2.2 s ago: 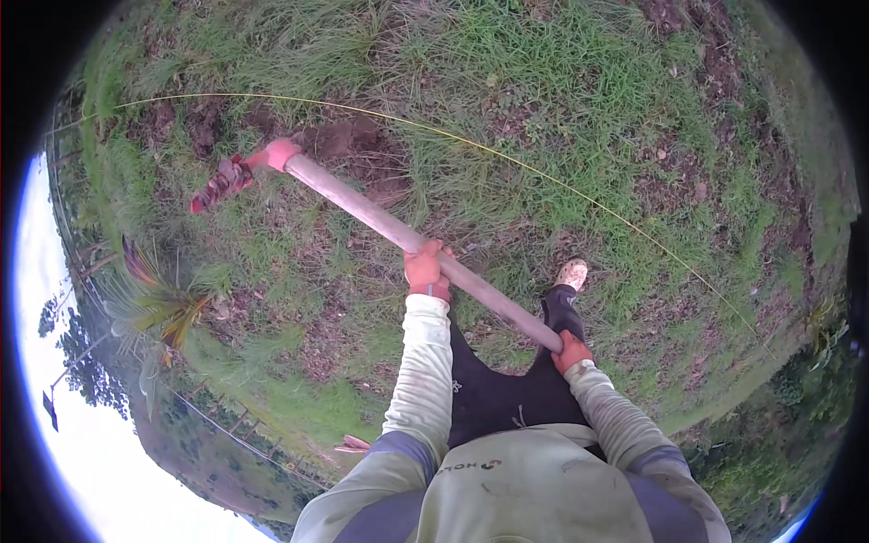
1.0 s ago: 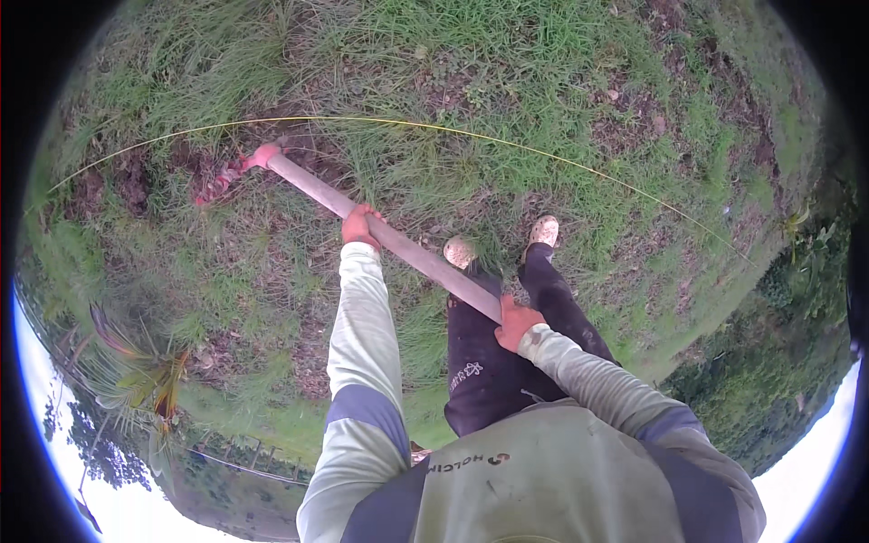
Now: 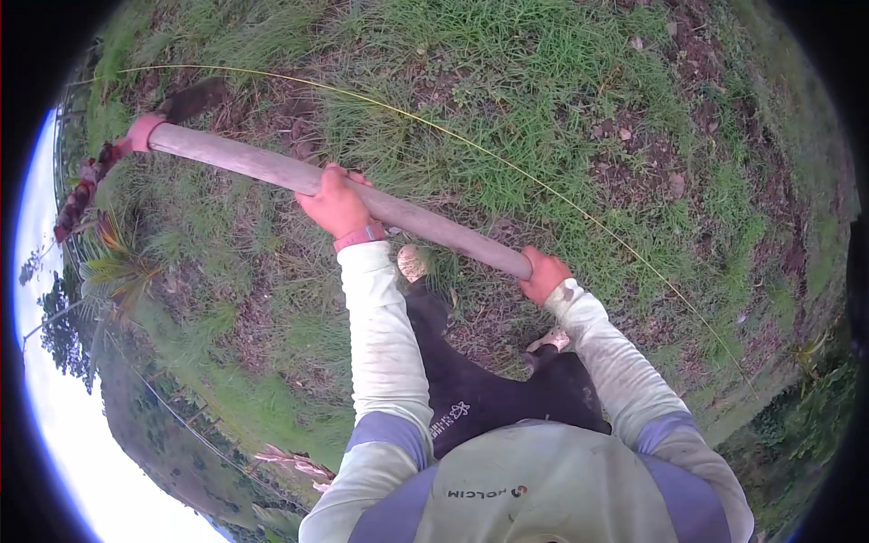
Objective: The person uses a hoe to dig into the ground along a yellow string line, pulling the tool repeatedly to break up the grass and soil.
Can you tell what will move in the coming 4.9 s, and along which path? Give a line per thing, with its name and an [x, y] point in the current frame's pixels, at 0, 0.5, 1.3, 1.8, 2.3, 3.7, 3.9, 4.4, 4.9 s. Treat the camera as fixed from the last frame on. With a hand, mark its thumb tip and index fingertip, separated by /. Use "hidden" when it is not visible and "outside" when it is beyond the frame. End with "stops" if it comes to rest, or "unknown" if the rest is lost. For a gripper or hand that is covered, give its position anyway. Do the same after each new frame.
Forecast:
wooden-handled hoe with red head: [272, 168] [397, 211] [66, 242] [437, 197] [420, 222] [421, 232] [376, 223] [391, 234] [323, 229]
left hand: [334, 166]/[313, 166] [415, 214]/[416, 216] [97, 198]/[95, 204] [477, 217]/[473, 219] [458, 242]/[447, 237] [470, 259]/[461, 255] [436, 245]/[424, 242] [413, 241]/[416, 245] [385, 247]/[362, 242]
right hand: [521, 277]/[523, 259] [526, 395]/[540, 370] [444, 264]/[450, 241] [564, 373]/[579, 355] [550, 398]/[561, 376] [571, 399]/[581, 386] [557, 371]/[563, 356] [527, 408]/[537, 391] [544, 349]/[548, 332]

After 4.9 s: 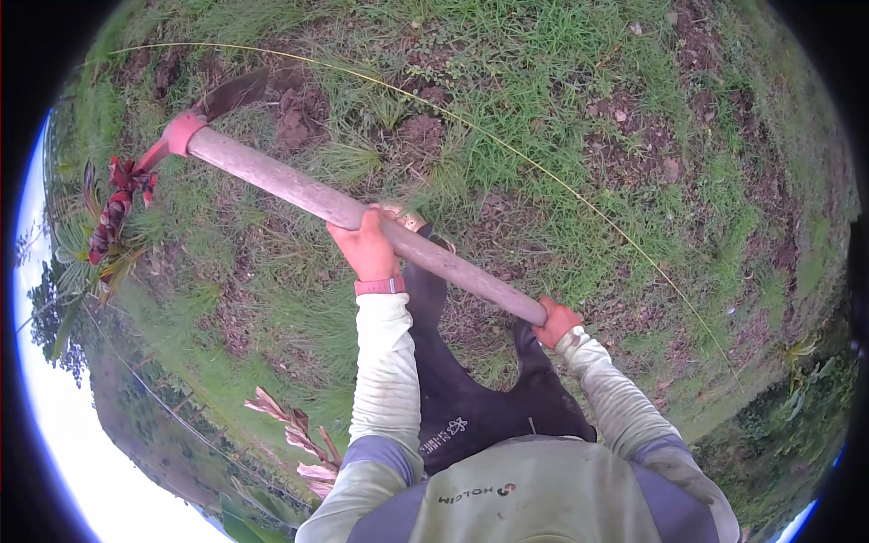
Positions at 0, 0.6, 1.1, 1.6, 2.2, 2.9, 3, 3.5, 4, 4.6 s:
wooden-handled hoe with red head: [306, 191] [412, 188] [399, 163] [340, 215] [531, 233] [545, 262] [547, 258] [462, 215] [534, 233] [547, 264]
left hand: [371, 209]/[347, 204] [457, 213]/[450, 214] [426, 179]/[419, 179] [415, 233]/[409, 230] [560, 256]/[536, 251] [553, 277]/[549, 279] [566, 289]/[564, 288] [576, 269]/[561, 259] [556, 248]/[542, 247] [582, 297]/[578, 295]
right hand: [536, 325]/[541, 308] [568, 370]/[580, 353] [519, 350]/[529, 334] [548, 347]/[555, 334] [614, 368]/[617, 359] [575, 430]/[589, 421] [586, 431]/[601, 421] [612, 347]/[621, 336] [628, 351]/[632, 338] [626, 396]/[634, 384]

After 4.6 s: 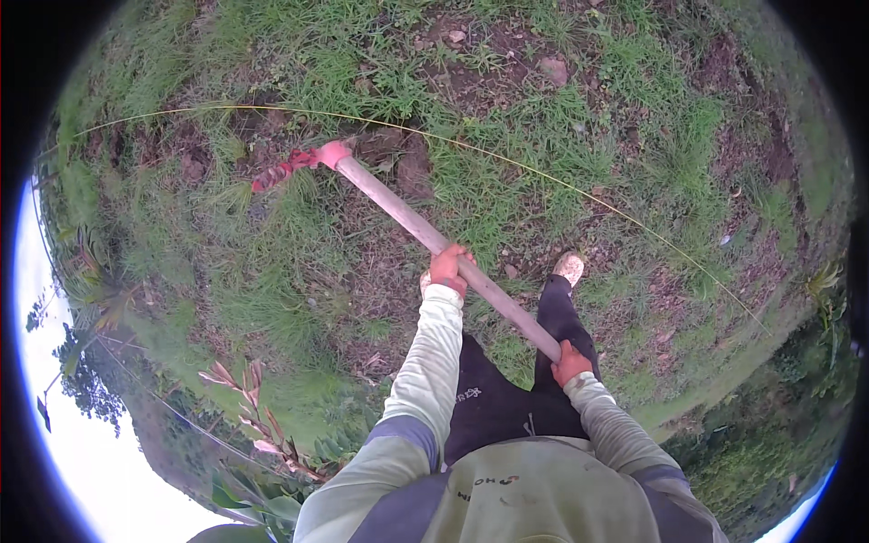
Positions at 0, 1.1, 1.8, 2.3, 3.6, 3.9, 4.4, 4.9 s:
wooden-handled hoe with red head: [406, 217] [397, 194] [304, 254] [326, 345] [539, 251] [537, 260] [469, 342] [526, 255]
left hand: [460, 246]/[457, 245] [419, 198]/[419, 200] [380, 265]/[369, 259] [295, 342]/[281, 333] [565, 270]/[561, 270] [579, 286]/[576, 285] [519, 312]/[502, 311] [518, 240]/[519, 240]
right hand: [555, 362]/[564, 347] [508, 363]/[521, 342] [525, 339]/[532, 324] [533, 288]/[537, 271] [623, 369]/[628, 356] [633, 365]/[639, 353] [610, 307]/[612, 292] [600, 400]/[609, 380]

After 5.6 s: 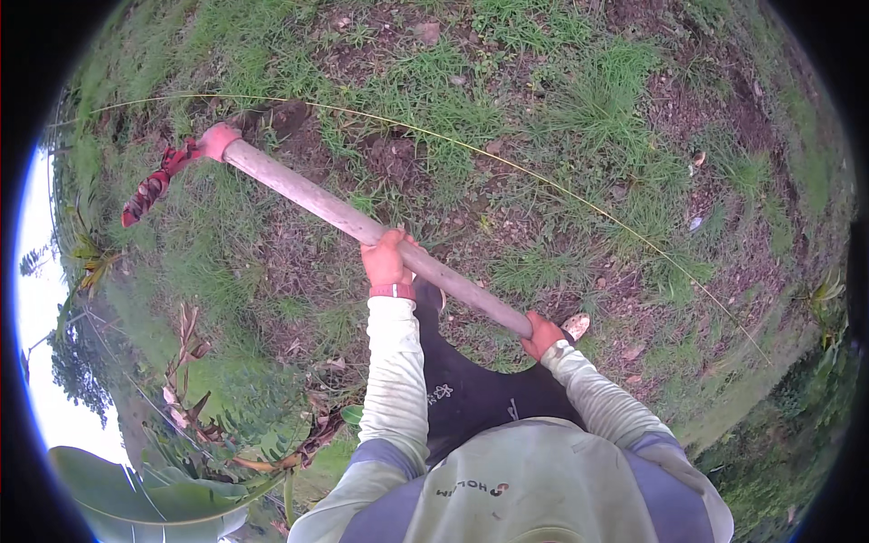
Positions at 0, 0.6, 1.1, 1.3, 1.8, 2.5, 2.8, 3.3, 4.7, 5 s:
wooden-handled hoe with red head: [326, 206] [374, 193] [356, 220] [263, 229] [494, 230] [522, 230] [521, 234] [540, 254] [530, 234] [524, 249]
left hand: [398, 231]/[385, 226] [399, 205]/[400, 208] [422, 254]/[415, 251] [361, 236]/[346, 234] [531, 245]/[518, 242] [519, 235]/[518, 237] [534, 242]/[535, 245] [564, 271]/[563, 272] [544, 243]/[542, 243] [550, 264]/[545, 263]
right hand: [523, 338]/[528, 320] [481, 384]/[500, 363] [529, 369]/[537, 352] [519, 316]/[523, 299] [609, 372]/[618, 360] [603, 400]/[611, 378] [619, 396]/[627, 375] [648, 375]/[654, 359] [634, 378]/[639, 360] [633, 378]/[639, 361]

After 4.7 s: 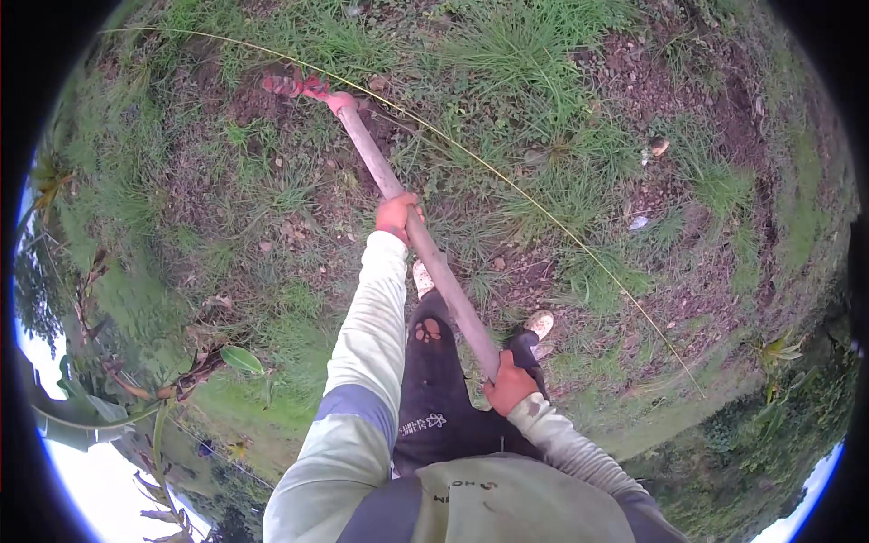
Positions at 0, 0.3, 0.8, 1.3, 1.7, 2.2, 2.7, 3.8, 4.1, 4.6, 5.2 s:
wooden-handled hoe with red head: [384, 179] [384, 199] [388, 225] [277, 203] [341, 240] [501, 283] [469, 277] [535, 271] [528, 287] [485, 298] [476, 259]
left hand: [413, 197]/[413, 197] [419, 223]/[414, 222] [433, 263]/[424, 258] [380, 253]/[356, 234] [450, 256]/[417, 243] [475, 245]/[475, 254] [497, 302]/[495, 304] [542, 274]/[535, 272] [515, 262]/[514, 263] [551, 345]/[539, 336] [532, 277]/[509, 271]
right hand: [487, 393]/[502, 371] [500, 390]/[512, 372] [509, 412]/[519, 394] [511, 362]/[520, 344] [559, 339]/[564, 327] [535, 462]/[551, 436] [544, 445]/[558, 433] [592, 391]/[600, 379] [574, 430]/[582, 406] [582, 402]/[588, 391] [581, 332]/[584, 320]

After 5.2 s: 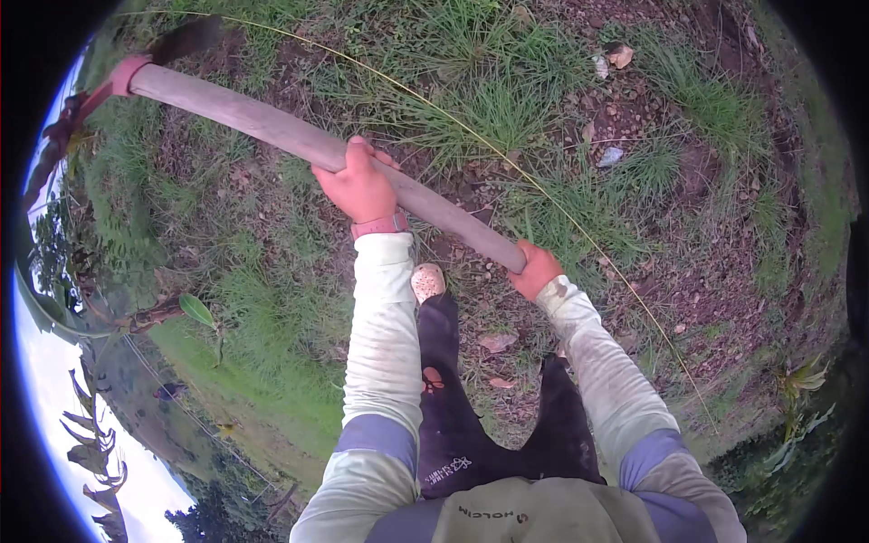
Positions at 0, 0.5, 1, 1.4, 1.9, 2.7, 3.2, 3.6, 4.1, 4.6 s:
wooden-handled hoe with red head: [282, 130] [374, 159] [385, 217] [307, 180] [411, 236] [497, 273] [348, 261] [501, 263] [502, 286] [426, 304]
left hand: [350, 146]/[331, 149] [407, 182]/[406, 184] [441, 265]/[435, 260] [380, 257]/[368, 241] [482, 256]/[472, 248] [524, 314]/[520, 310] [497, 313]/[481, 307] [515, 279]/[508, 277] [525, 321]/[522, 316] [526, 370]/[509, 356]
right hand: [498, 280]/[505, 265] [466, 407]/[491, 377] [513, 404]/[525, 387] [487, 390]/[500, 369] [573, 355]/[580, 342] [553, 432]/[565, 421] [552, 373]/[561, 361] [554, 427]/[566, 416] [551, 444]/[563, 433] [555, 430]/[564, 417]

